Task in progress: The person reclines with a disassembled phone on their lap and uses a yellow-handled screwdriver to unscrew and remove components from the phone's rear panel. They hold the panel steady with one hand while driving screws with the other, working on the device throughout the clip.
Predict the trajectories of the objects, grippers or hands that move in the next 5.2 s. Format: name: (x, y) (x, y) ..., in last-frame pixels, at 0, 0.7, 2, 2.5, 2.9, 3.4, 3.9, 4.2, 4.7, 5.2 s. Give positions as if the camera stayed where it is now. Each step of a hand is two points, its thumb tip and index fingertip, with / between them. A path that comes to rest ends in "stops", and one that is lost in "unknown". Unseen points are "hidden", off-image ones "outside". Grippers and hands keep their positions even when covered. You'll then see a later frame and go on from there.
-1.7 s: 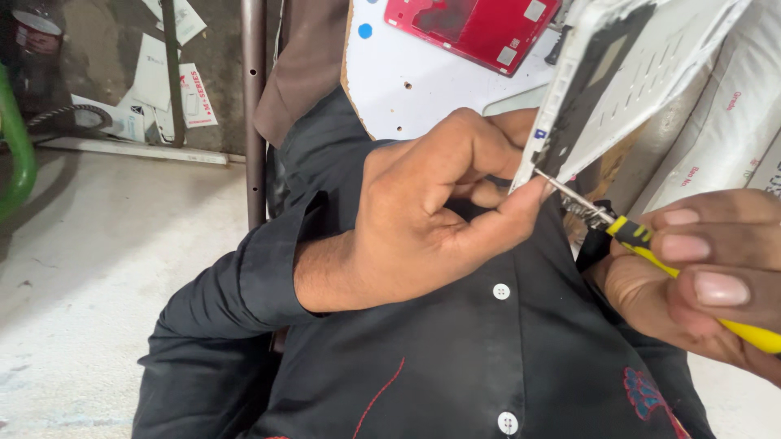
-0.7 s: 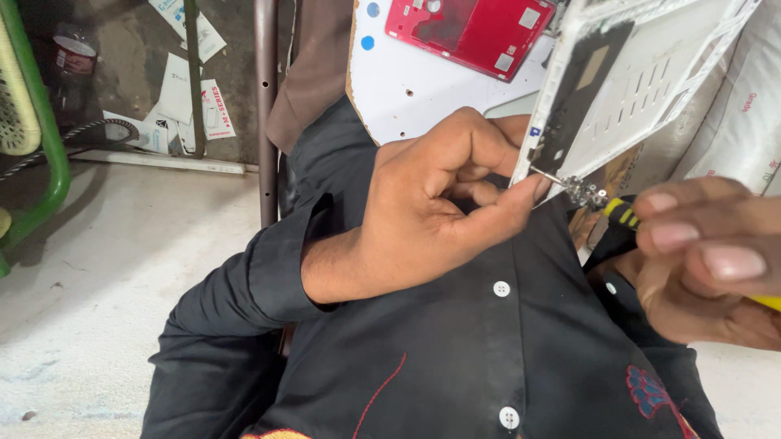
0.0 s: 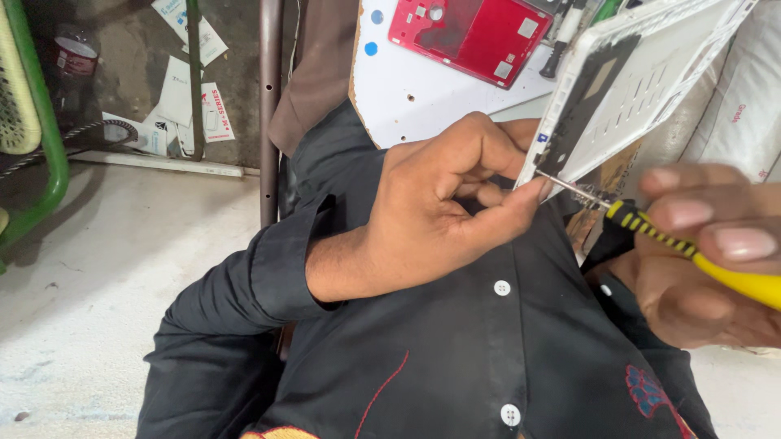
white device rear panel: (637, 85) (638, 82) (646, 101) (647, 98) (645, 96) (645, 100) (642, 97) (639, 97) (627, 91) (635, 94)
yellow-handled screwdriver: (681, 248) (672, 244) (670, 204) (670, 212) (666, 215) (686, 190) (685, 145) (679, 130) (671, 126) (685, 128)
left hand: (534, 188)/(507, 181) (536, 182)/(511, 177) (516, 178)/(487, 178) (516, 176)/(491, 175) (518, 176)/(490, 173) (511, 173)/(488, 169) (512, 174)/(491, 165) (511, 173)/(487, 168) (504, 164)/(479, 167) (505, 167)/(479, 167)
right hand: (704, 299)/(748, 240) (695, 302)/(734, 251) (732, 228)/(732, 202) (718, 237)/(735, 208) (715, 245)/(731, 212) (732, 217)/(742, 176) (740, 162)/(712, 125) (727, 148)/(698, 117) (722, 138)/(692, 115) (717, 152)/(695, 125)

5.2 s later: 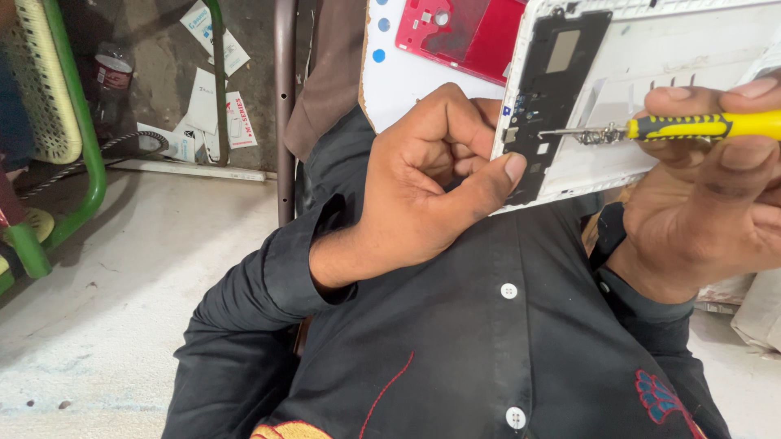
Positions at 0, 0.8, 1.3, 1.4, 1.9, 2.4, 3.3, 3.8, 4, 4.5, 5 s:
white device rear panel: (639, 93) (641, 101) (637, 101) (638, 97) (567, 67) (554, 59) (532, 96) (546, 88) stops
yellow-handled screwdriver: (698, 126) (672, 177) (669, 169) (667, 166) (625, 98) (627, 59) (632, 54) (622, 117) (618, 124) (604, 129) (592, 134)
left hand: (511, 167)/(485, 168) (514, 166)/(483, 170) (510, 160)/(480, 166) (507, 157)/(482, 158) (485, 85)/(474, 34) (479, 66)/(488, 43) (485, 55)/(470, 35) (481, 87)/(493, 89) (482, 95)/(493, 89) (484, 101)/(490, 93) (487, 104)/(487, 92)
right hand: (731, 149)/(709, 121) (710, 200)/(732, 167) (704, 182)/(734, 147) (696, 177)/(727, 143) (648, 114)/(624, 98) (639, 79)/(638, 55) (628, 74)/(709, 38) (629, 121)/(726, 113) (625, 129)/(729, 127) (611, 136)/(706, 135) (596, 142)/(668, 127)

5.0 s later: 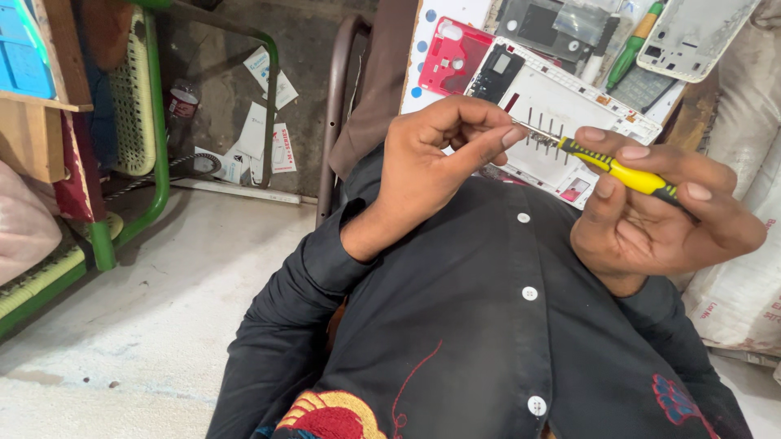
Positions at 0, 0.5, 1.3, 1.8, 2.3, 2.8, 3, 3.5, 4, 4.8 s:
yellow-handled screwdriver: (607, 163) (612, 160) (628, 177) (636, 177) (644, 178) (643, 180) (643, 180) (639, 184) (635, 184) (638, 177)
left hand: (509, 134)/(509, 124) (507, 124)/(509, 120) (500, 131)/(515, 133) (502, 145)/(515, 141) (505, 156)/(514, 146) (505, 153)/(516, 143) (505, 151)/(517, 142) (506, 154)/(516, 146) (508, 152)/(515, 123) (482, 145)/(470, 109)
right hand: (610, 171)/(678, 158) (612, 168)/(687, 156) (637, 185)/(742, 198) (649, 178)/(752, 180) (653, 179)/(750, 170) (652, 180)/(749, 175) (652, 181)/(747, 178) (644, 189)/(740, 196) (639, 190)/(732, 196) (631, 182)/(735, 172)

